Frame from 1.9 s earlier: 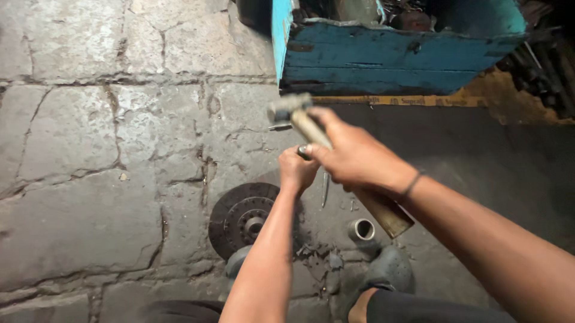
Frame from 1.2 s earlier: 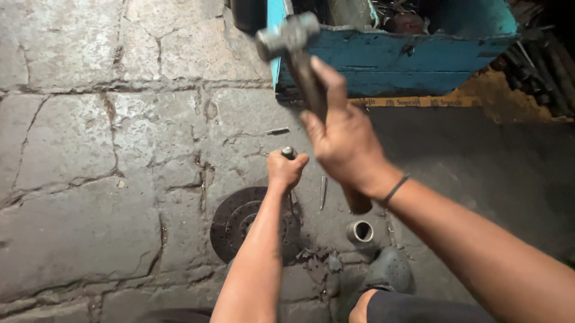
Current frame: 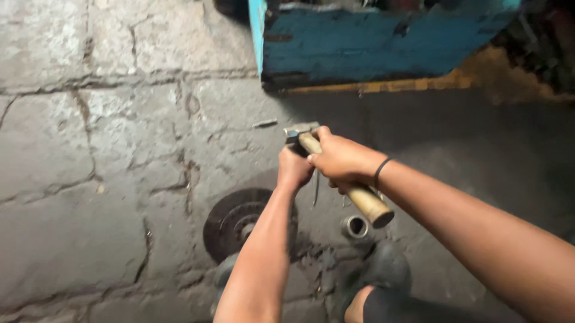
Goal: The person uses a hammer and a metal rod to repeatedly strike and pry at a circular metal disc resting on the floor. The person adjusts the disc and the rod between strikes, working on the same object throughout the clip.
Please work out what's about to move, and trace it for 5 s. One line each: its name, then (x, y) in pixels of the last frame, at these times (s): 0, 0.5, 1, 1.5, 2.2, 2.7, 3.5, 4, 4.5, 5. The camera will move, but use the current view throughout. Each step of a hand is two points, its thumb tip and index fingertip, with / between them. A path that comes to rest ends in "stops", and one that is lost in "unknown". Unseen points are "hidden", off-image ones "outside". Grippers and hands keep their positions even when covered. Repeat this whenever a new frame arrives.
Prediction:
wooden-handled hammer: (332, 169) (339, 161) (351, 158) (351, 165) (369, 213) (392, 233) (369, 240) stops
long screwdriver (metal rod with dark handle): (296, 164) (299, 165) (302, 168) (301, 173) (302, 183) (294, 189) (299, 197) (307, 193) (308, 188) (320, 210)
left hand: (316, 150)/(308, 146) (319, 149)/(314, 149) (321, 162)/(316, 160) (318, 168)/(309, 171) (316, 164)/(310, 178) (307, 170)/(300, 188) (313, 177)/(308, 192) (320, 176)/(313, 188) (328, 179)/(323, 177) (336, 211)/(333, 206)
right hand: (307, 157)/(314, 140) (309, 153)/(311, 143) (328, 151)/(327, 140) (330, 153)/(334, 143) (354, 197)/(362, 180) (381, 222)/(391, 210) (293, 248)/(306, 230) (331, 208)/(334, 204) (313, 163)/(315, 168) (323, 191)/(317, 190)

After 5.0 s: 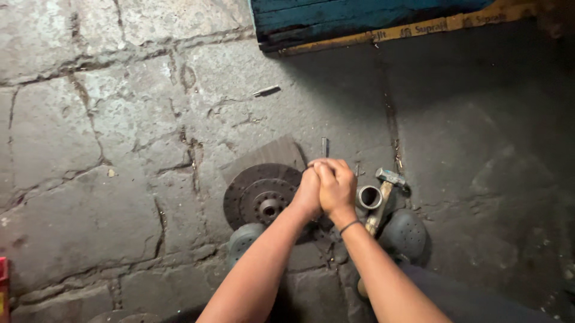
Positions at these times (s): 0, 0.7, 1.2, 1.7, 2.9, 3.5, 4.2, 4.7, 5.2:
wooden-handled hammer: (379, 205) (379, 205) (379, 205) (379, 205) (379, 205) (379, 205) (379, 204) (379, 201) (464, 217)
long screwdriver (metal rod with dark handle): (319, 184) (328, 217) (301, 262) (283, 239) (271, 211) (269, 208) (356, 239) (363, 241) (362, 239)
left hand: (338, 184)/(335, 178) (347, 226)/(344, 223) (302, 310)/(302, 299) (308, 223)/(285, 228) (292, 195)/(270, 206) (290, 192)/(268, 204) (393, 252)/(386, 235) (409, 267)/(397, 258) (416, 262)/(401, 239)
right hand: (320, 164)/(315, 163) (340, 208)/(334, 202) (317, 257)/(317, 259) (300, 239)/(313, 228) (303, 214)/(318, 209) (317, 212)/(319, 210) (355, 212)/(379, 203) (363, 209)/(372, 213) (452, 216)/(456, 214)

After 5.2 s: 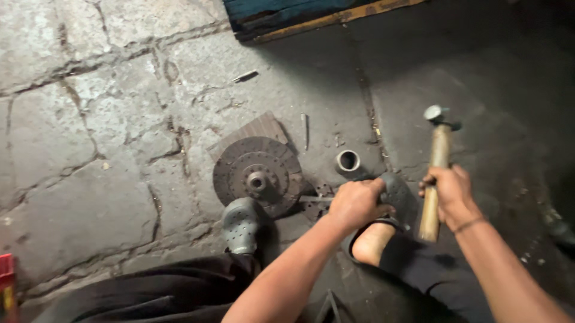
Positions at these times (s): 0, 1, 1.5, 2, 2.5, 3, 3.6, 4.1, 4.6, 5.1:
wooden-handled hammer: (437, 170) (436, 247) (410, 256) (390, 264) (407, 255) (393, 254) (388, 241) (343, 245) (370, 192) (383, 182)
long screwdriver (metal rod with dark handle): (343, 199) (348, 194) (349, 196) (338, 194) (345, 193) (340, 189) (330, 179) (252, 150) (215, 145) (210, 160)
round rusty clutch disc: (257, 178) (257, 178) (257, 178) (257, 178) (257, 178) (257, 178) (257, 178) (257, 178) (251, 172) (250, 161)
left hand: (393, 213)/(378, 195) (403, 211)/(385, 200) (396, 211)/(384, 201) (382, 204)/(377, 196) (397, 205)/(381, 198) (381, 188)/(369, 188) (366, 155)/(355, 164) (267, 134)/(265, 145) (225, 125)/(223, 127) (250, 134)/(241, 121)
right hand: (428, 173)/(432, 172) (424, 217)/(430, 205) (415, 217)/(427, 215) (374, 235)/(375, 234) (403, 218)/(408, 217) (389, 214)/(392, 213) (382, 214)/(384, 215) (329, 227)/(331, 232) (369, 174)/(359, 179) (381, 185)/(376, 188)

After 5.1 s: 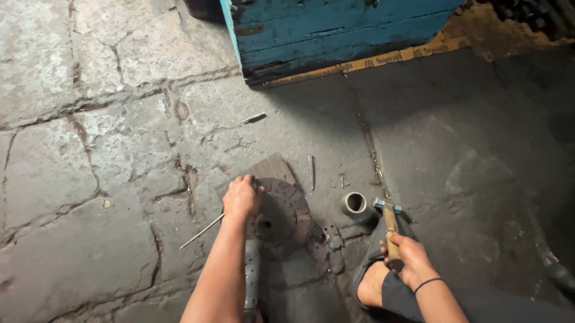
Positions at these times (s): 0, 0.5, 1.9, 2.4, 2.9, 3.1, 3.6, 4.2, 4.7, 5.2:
wooden-handled hammer: (392, 231) (390, 236) (388, 234) (386, 234) (369, 201) (357, 169) (270, 188) (297, 196) (371, 220) (343, 189)
long screwdriver (metal rod with dark handle): (222, 216) (201, 214) (258, 174) (249, 180) (256, 178) (257, 186) (270, 187) (268, 186) (260, 179) (225, 163)
round rusty clutch disc: (265, 218) (244, 224) (246, 231) (246, 231) (246, 231) (246, 231) (246, 231) (246, 231) (246, 231) (255, 233)
left hand: (262, 189)/(252, 176) (206, 205)/(194, 212) (273, 140)/(270, 160) (251, 154)/(252, 155) (263, 156)/(258, 160) (263, 157)/(254, 168) (282, 174)/(281, 176) (280, 171)/(280, 169) (270, 158)/(274, 180) (198, 125)/(222, 151)
right hand: (390, 235)/(385, 238) (387, 239)/(383, 241) (384, 236)/(382, 239) (382, 237)/(380, 239) (367, 221)/(372, 207) (344, 225)/(361, 189) (281, 220)/(285, 172) (291, 218)/(307, 195) (344, 244)/(341, 206) (316, 184)/(318, 192)

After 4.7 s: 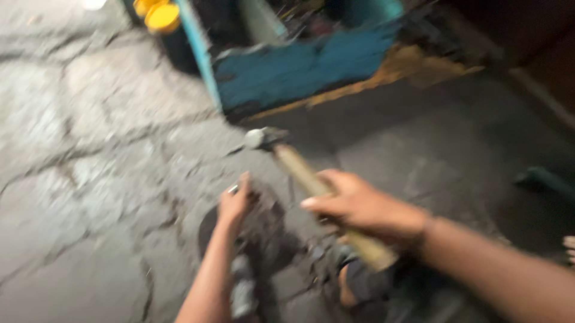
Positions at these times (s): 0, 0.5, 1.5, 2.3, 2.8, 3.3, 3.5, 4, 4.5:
wooden-handled hammer: (316, 190) (298, 177) (364, 162) (358, 160) (363, 159) (353, 164) (354, 165) (346, 170) (337, 170)
long screwdriver (metal rod with dark handle): (239, 194) (208, 178) (208, 205) (202, 242) (201, 244) (251, 178) (250, 173) (242, 179) (228, 186)
round rusty clutch disc: (243, 233) (246, 236) (251, 241) (241, 229) (239, 225) stops
left hand: (246, 175)/(251, 195) (184, 146)/(205, 169) (254, 211)/(250, 209) (241, 233)/(239, 237) (242, 230)/(236, 232) (266, 163)/(254, 173) (263, 151)/(260, 167) (245, 158)/(247, 167) (217, 165)/(223, 170)
right hand: (297, 205)/(297, 187) (277, 171)/(281, 181) (349, 151)/(353, 160) (344, 153)/(346, 162) (348, 152)/(349, 161) (337, 158)/(341, 163) (338, 158)/(343, 165) (331, 165)/(335, 172) (321, 168)/(327, 175)

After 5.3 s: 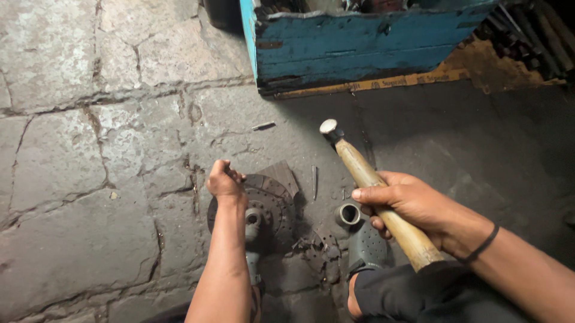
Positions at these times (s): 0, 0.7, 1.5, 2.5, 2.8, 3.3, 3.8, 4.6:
wooden-handled hammer: (375, 190) (346, 161) (273, 153) (285, 182) (254, 160) (289, 183) (291, 178) (303, 187)
long screwdriver (metal rod with dark handle): (238, 179) (261, 173) (266, 173) (263, 180) (257, 179) (275, 190) (283, 190) (291, 196)
left hand: (224, 161)/(228, 165) (267, 140)/(262, 156) (276, 148)/(273, 151) (266, 159)/(259, 154) (258, 155)/(263, 158) (273, 154)/(279, 155) (287, 155)/(282, 157) (296, 159)/(297, 160)
right hand: (352, 190)/(357, 193) (327, 186)/(344, 157) (259, 161)/(270, 136) (260, 181)/(249, 148) (244, 170)/(231, 133) (261, 182)/(255, 151) (267, 168)/(268, 141) (276, 178)/(281, 156)

